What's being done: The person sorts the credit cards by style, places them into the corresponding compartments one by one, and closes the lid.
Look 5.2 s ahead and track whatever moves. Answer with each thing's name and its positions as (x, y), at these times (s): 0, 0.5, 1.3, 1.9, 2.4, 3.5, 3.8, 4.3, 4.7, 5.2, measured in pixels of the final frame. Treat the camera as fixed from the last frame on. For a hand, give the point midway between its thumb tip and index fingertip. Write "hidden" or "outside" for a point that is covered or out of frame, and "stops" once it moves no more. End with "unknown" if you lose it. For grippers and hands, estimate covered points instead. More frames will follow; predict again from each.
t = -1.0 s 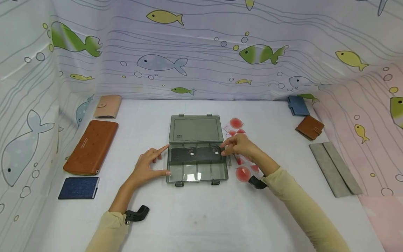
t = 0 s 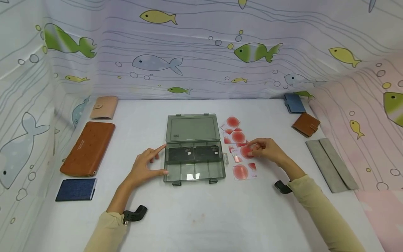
red and white credit card: (242, 153) (243, 153) (247, 152) (248, 151) (234, 151) (183, 170) (178, 172) stops
right hand: (246, 150) (247, 151) (250, 154) (251, 153) (237, 153) (180, 170) (182, 167) (212, 151) (237, 137) (239, 140)

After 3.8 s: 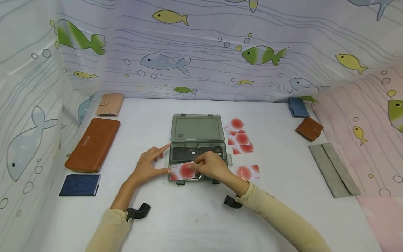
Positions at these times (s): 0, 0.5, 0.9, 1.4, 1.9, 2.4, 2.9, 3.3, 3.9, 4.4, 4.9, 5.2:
red and white credit card: (239, 139) (239, 139) (239, 139) (239, 139) (241, 140) (242, 140) (244, 142) (239, 145) (234, 150) (223, 165) (220, 168) (220, 169)
right hand: (187, 166) (218, 152) (241, 139) (243, 141) (246, 143) (245, 144) (248, 146) (243, 149) (238, 153) (228, 167) (223, 170) (222, 171)

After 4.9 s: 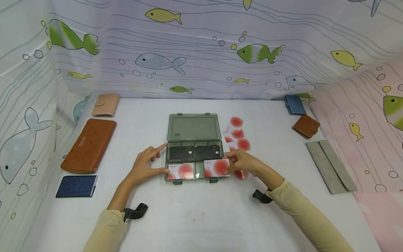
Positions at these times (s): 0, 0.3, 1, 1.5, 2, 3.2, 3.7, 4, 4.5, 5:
red and white credit card: (244, 174) (244, 174) (244, 174) (245, 171) (246, 171) (248, 169) (248, 165) (245, 164) (244, 162) (231, 160)
right hand: (220, 169) (218, 170) (229, 168) (248, 171) (251, 171) (253, 172) (251, 169) (246, 165) (246, 162) (231, 160)

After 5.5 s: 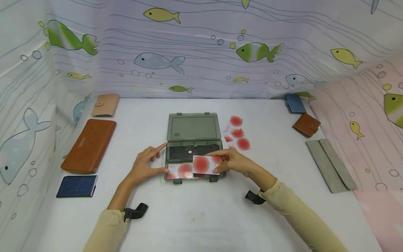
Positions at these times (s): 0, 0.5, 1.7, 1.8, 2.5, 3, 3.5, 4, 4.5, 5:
red and white credit card: (207, 165) (197, 166) (180, 171) stops
right hand: (206, 165) (195, 166) (184, 171) (187, 170) (229, 152) (241, 142) (243, 144) (246, 147) (248, 146) (250, 145)

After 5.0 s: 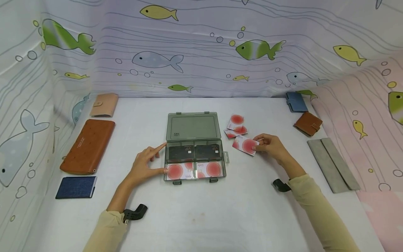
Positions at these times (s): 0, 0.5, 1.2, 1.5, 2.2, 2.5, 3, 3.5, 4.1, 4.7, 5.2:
red and white credit card: (246, 146) (247, 146) (229, 154) (220, 160) (212, 169) (206, 170) stops
right hand: (250, 144) (253, 145) (234, 152) (225, 157) (215, 165) (218, 165) (228, 143) (236, 119) (237, 122) (239, 127) (240, 127)

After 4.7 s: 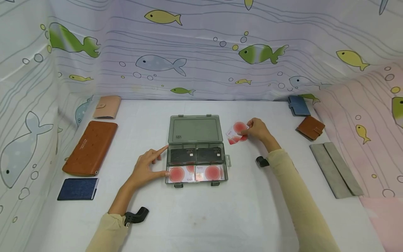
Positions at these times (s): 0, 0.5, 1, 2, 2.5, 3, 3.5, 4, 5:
red and white credit card: (237, 130) (242, 131) (246, 133) (238, 146) (225, 162) (223, 168) (223, 168) (221, 169) (210, 172)
right hand: (241, 130) (243, 130) (246, 129) (238, 141) (224, 156) (221, 163) (221, 164) (221, 164) (239, 143)

